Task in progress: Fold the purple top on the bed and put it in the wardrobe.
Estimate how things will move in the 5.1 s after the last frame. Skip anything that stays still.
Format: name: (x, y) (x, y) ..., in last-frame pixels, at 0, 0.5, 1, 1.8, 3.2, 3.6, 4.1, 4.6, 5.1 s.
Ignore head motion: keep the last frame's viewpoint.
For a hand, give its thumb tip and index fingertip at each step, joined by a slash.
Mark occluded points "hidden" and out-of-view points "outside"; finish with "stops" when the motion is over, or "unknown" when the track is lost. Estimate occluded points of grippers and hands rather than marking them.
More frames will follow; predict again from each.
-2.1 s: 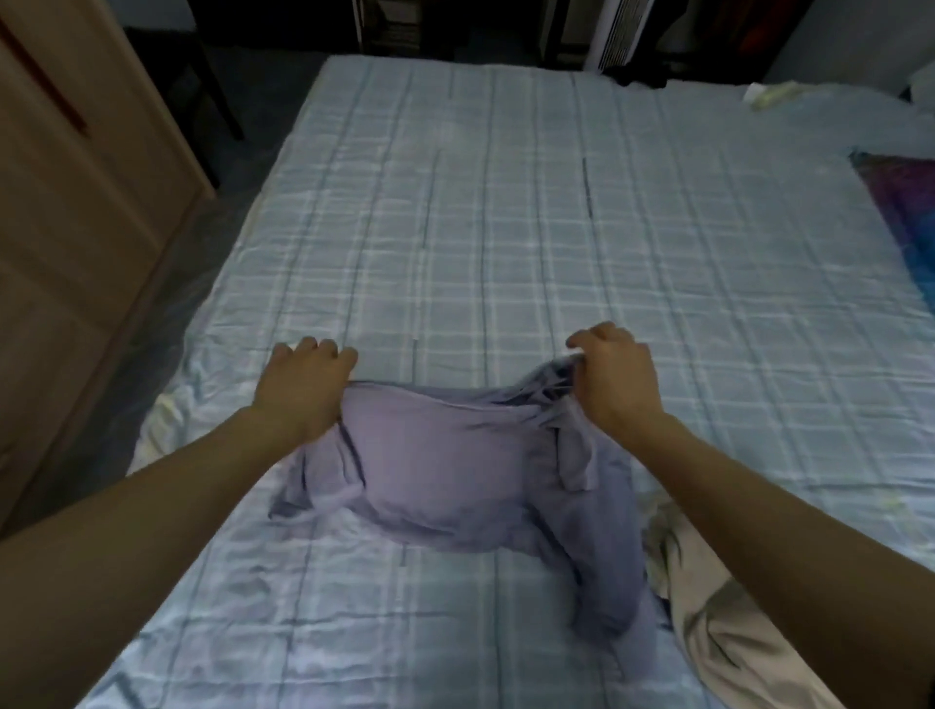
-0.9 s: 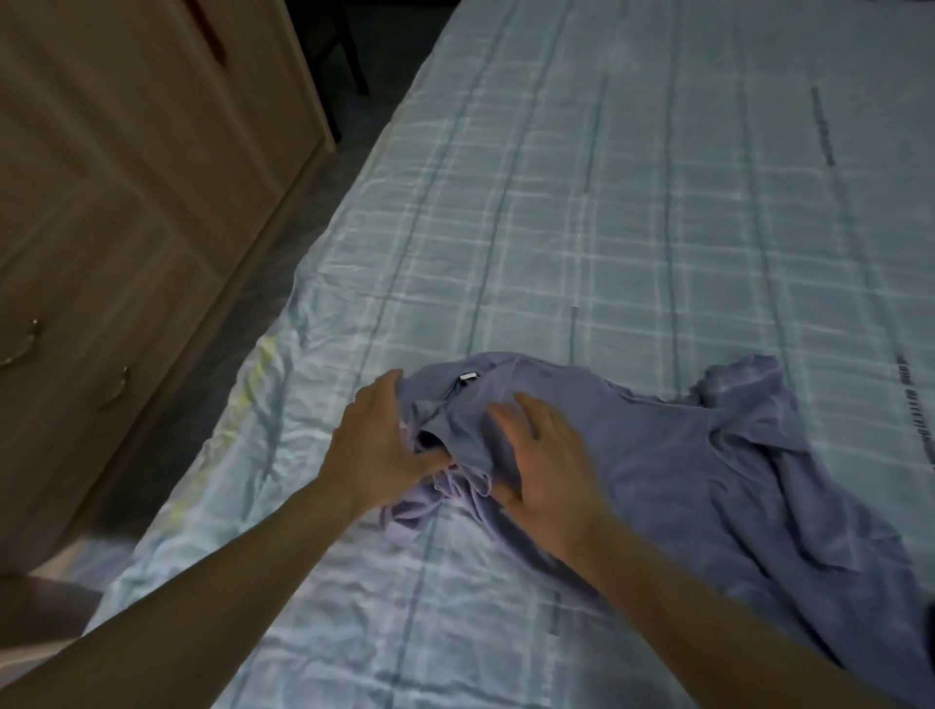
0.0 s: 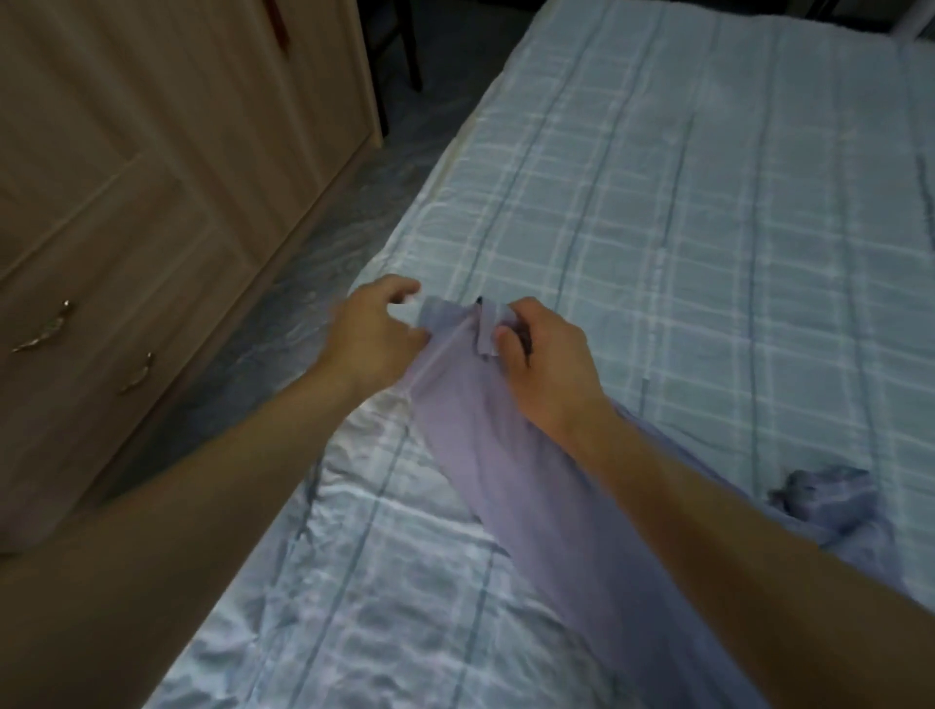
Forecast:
purple top: (584, 548) (597, 548) (577, 543) (568, 526) (586, 525) (579, 530) (662, 506) (712, 572) (601, 599)
left hand: (426, 328)/(424, 290) (456, 394)/(422, 372) (383, 403)/(368, 391) (429, 384)/(450, 354) (480, 345)/(459, 343) (451, 356)/(443, 357) (507, 432)/(504, 404) (457, 521)/(468, 494) (362, 494)/(369, 494)
right hand: (502, 326)/(500, 327) (534, 409)/(552, 358) (507, 357)/(509, 366) (471, 380)/(468, 362) (520, 367)/(530, 342) (506, 355)/(502, 351) (532, 449)/(537, 413) (558, 556)/(569, 493) (601, 557)/(599, 495)

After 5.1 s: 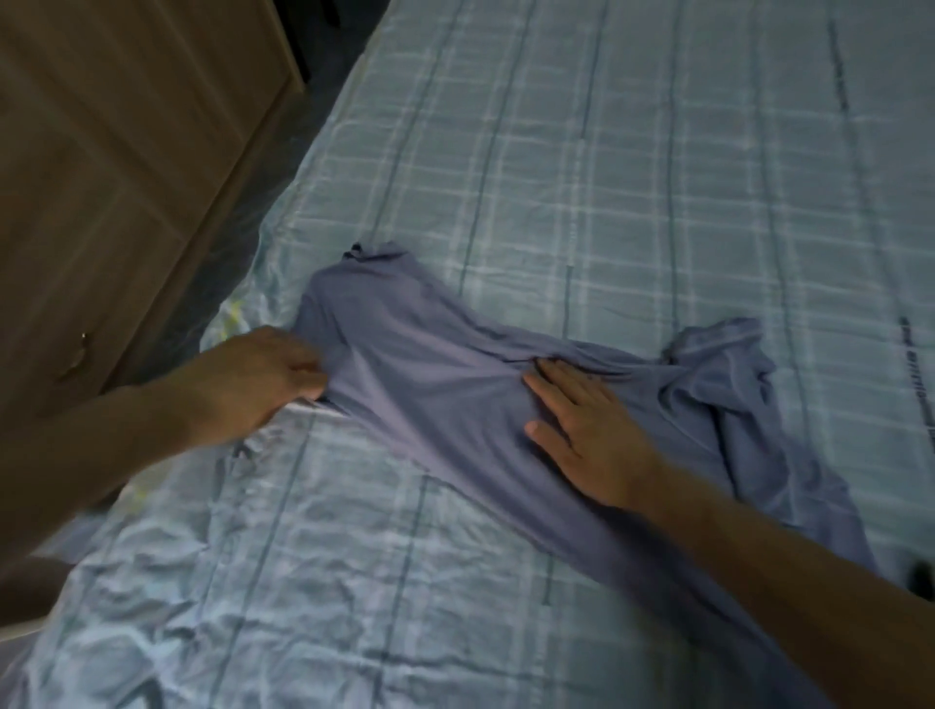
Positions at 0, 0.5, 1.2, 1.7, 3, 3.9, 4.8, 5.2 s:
purple top: (533, 460) (589, 457) (676, 478) (645, 478) (664, 438) (649, 440) (660, 458) (661, 418)
left hand: (289, 400)/(300, 402) (433, 477)/(472, 433) (677, 455)/(659, 420) (722, 373)/(683, 332) (703, 351)/(668, 312) (715, 307)/(710, 292) (671, 436)/(657, 434) (694, 484)/(698, 515)
right hand: (527, 421)/(529, 375) (703, 438)/(753, 381) (836, 384)/(863, 356) (798, 412)/(823, 367) (896, 505)/(895, 460) (785, 365)/(806, 353) (807, 456)/(783, 442) (748, 540)/(742, 525)

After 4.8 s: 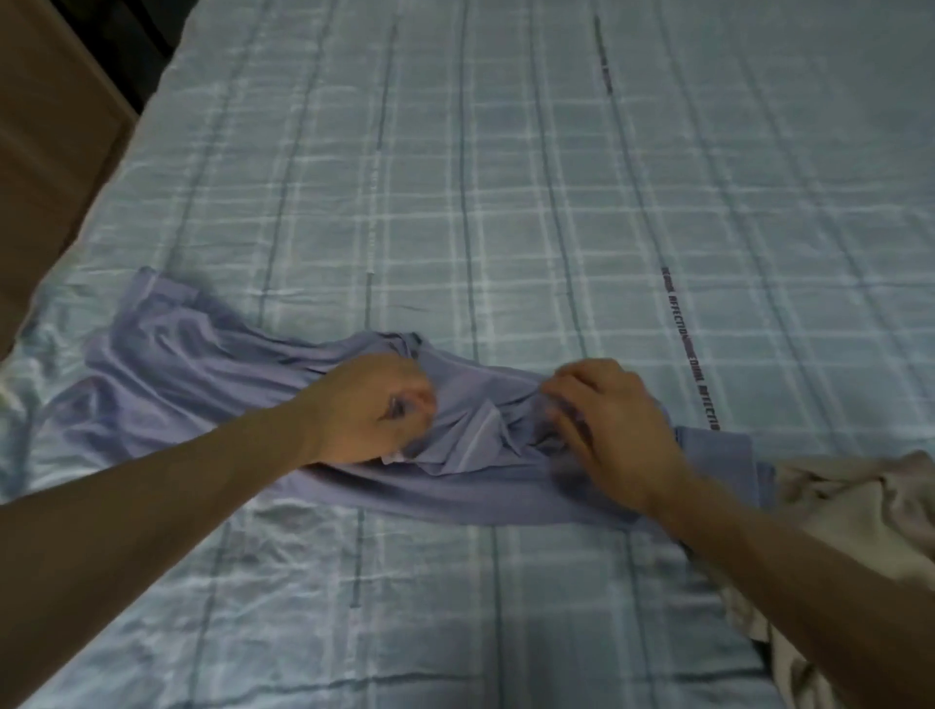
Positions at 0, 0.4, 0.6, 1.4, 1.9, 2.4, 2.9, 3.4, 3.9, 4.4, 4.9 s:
purple top: (431, 439) (423, 402) (486, 447) (429, 420) (306, 407) (201, 416) (216, 408) (249, 406) (208, 378) (119, 373) (143, 377)
left hand: (428, 417)/(430, 417) (454, 456)/(465, 484) (469, 448)/(473, 439) (537, 464)/(535, 393) (501, 453)/(471, 364) (184, 351)/(179, 331) (150, 366)/(145, 329) (203, 396)/(209, 337) (287, 397)/(298, 374) (87, 369)/(87, 338) (141, 484)/(157, 415)
right hand: (554, 407)/(545, 398) (518, 495)/(516, 482) (557, 486)/(544, 450) (677, 447)/(711, 446) (451, 342)/(471, 310) (152, 351)/(179, 309) (255, 403)/(270, 371) (280, 428)/(298, 367) (348, 399)/(404, 340) (80, 392)/(83, 338) (164, 362)/(197, 324)

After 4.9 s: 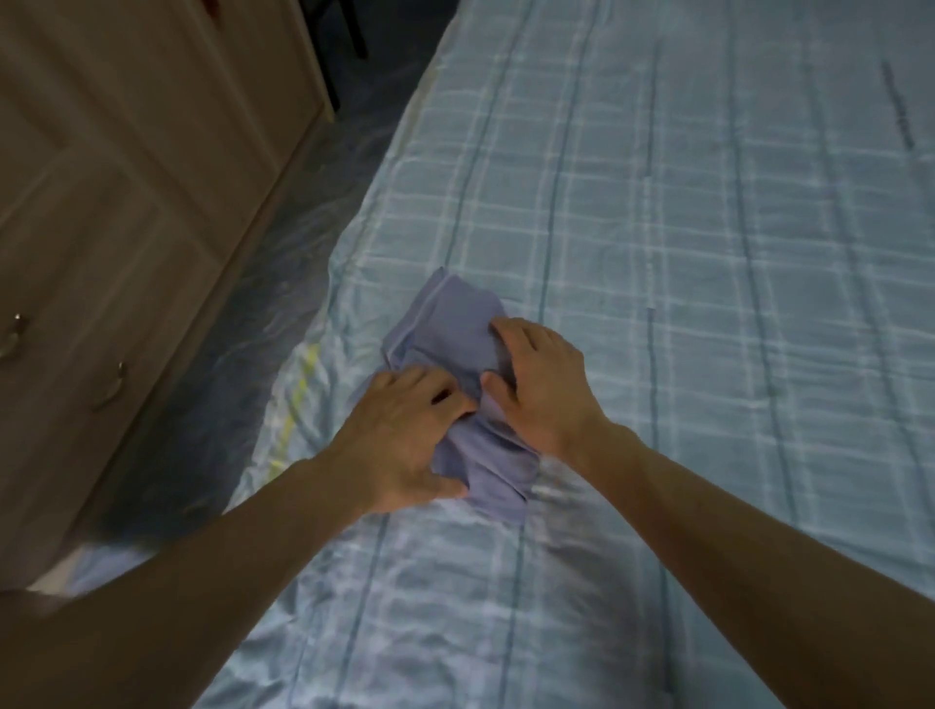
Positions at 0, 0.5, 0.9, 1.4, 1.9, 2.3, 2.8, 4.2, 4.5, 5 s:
purple top: (460, 383) (459, 374) (454, 372) (461, 376) (460, 386) (467, 388) (480, 380) hidden hidden hidden
left hand: (463, 497)/(464, 423) (428, 439)/(439, 444) (489, 472)/(495, 481) (479, 509)/(467, 506) (454, 434)/(445, 358) (448, 368)/(433, 322) (460, 379)/(437, 302) unknown
right hand: (487, 373)/(499, 336) (502, 311)/(504, 314) (517, 311)/(522, 326) (550, 319)/(543, 332) (470, 391)/(474, 338) (497, 399)/(530, 348) (499, 404)/(541, 346) unknown

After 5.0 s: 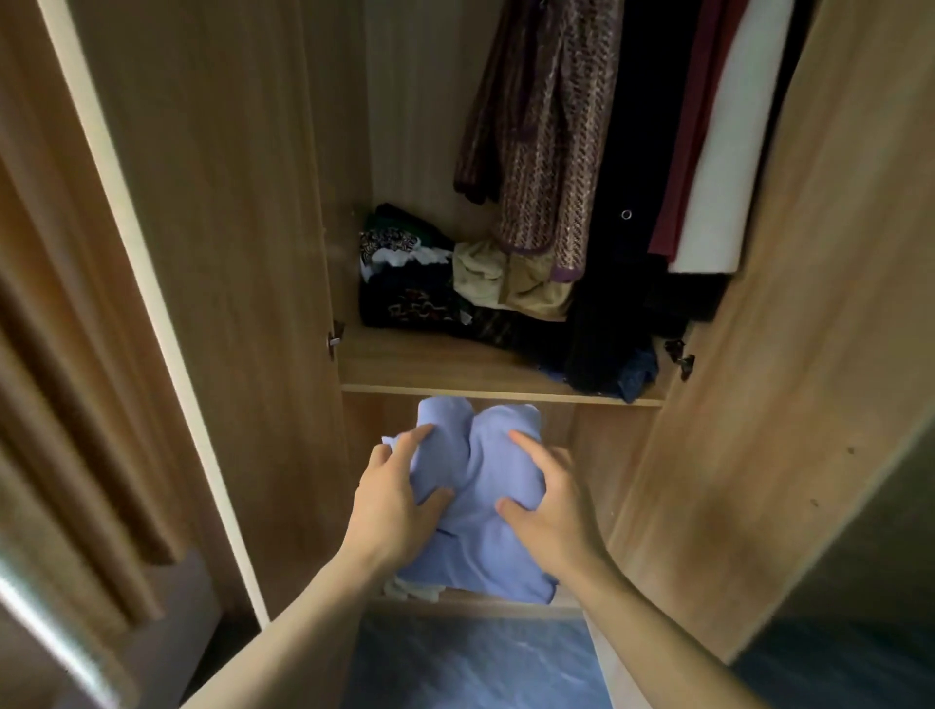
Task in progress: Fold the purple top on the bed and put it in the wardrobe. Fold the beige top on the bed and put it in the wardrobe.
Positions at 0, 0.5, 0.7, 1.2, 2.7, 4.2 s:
purple top: (476, 500) (481, 384) (460, 363) (424, 318) (426, 326) hidden
left hand: (449, 484)/(430, 421) (457, 384)/(442, 342) (439, 366)/(423, 332) (411, 324)/(398, 305) (441, 335)/(430, 333) outside
right hand: (499, 496)/(513, 430) (494, 389)/(494, 347) (472, 370)/(472, 334) (439, 324)/(445, 298) (476, 325)/(484, 327) outside

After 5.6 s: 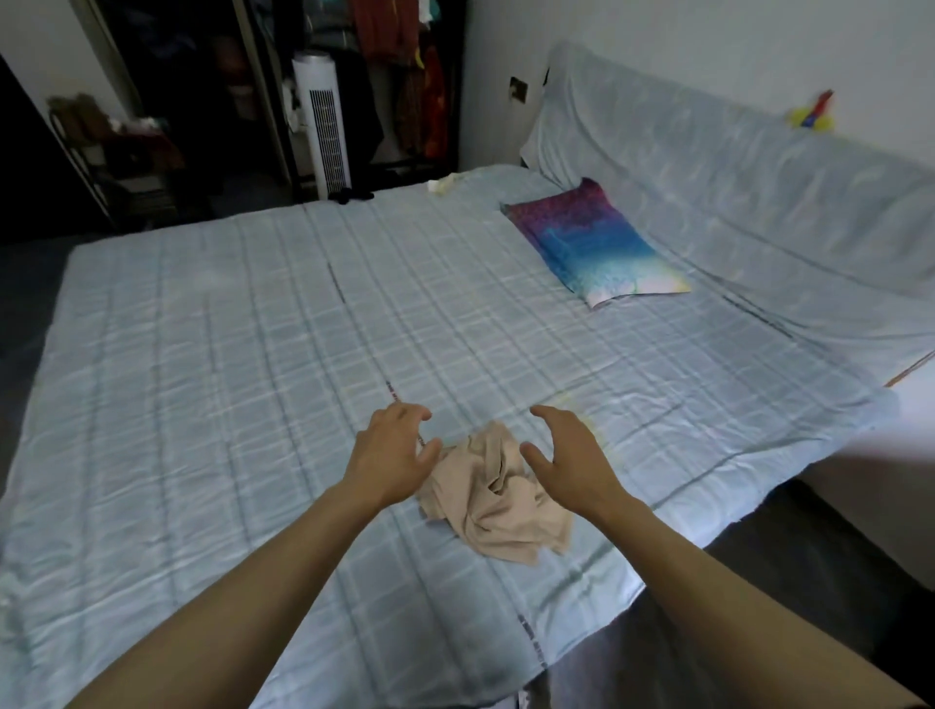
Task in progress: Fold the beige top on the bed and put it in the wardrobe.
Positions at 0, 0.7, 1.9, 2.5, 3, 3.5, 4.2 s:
beige top: (494, 494) (498, 490) (478, 459) (478, 314) (435, 236) (420, 200) (374, 218)
left hand: (439, 438)/(428, 412) (475, 454)/(465, 440) (437, 399)/(439, 395) (459, 229)/(461, 197) (417, 75)/(415, 81) outside/(257, 8) outside
right hand: (522, 444)/(532, 410) (517, 439)/(516, 425) (479, 383)/(474, 376) (464, 216)/(456, 211) (471, 81)/(461, 79) (536, 36)/(523, 20) (478, 96)/(465, 10)

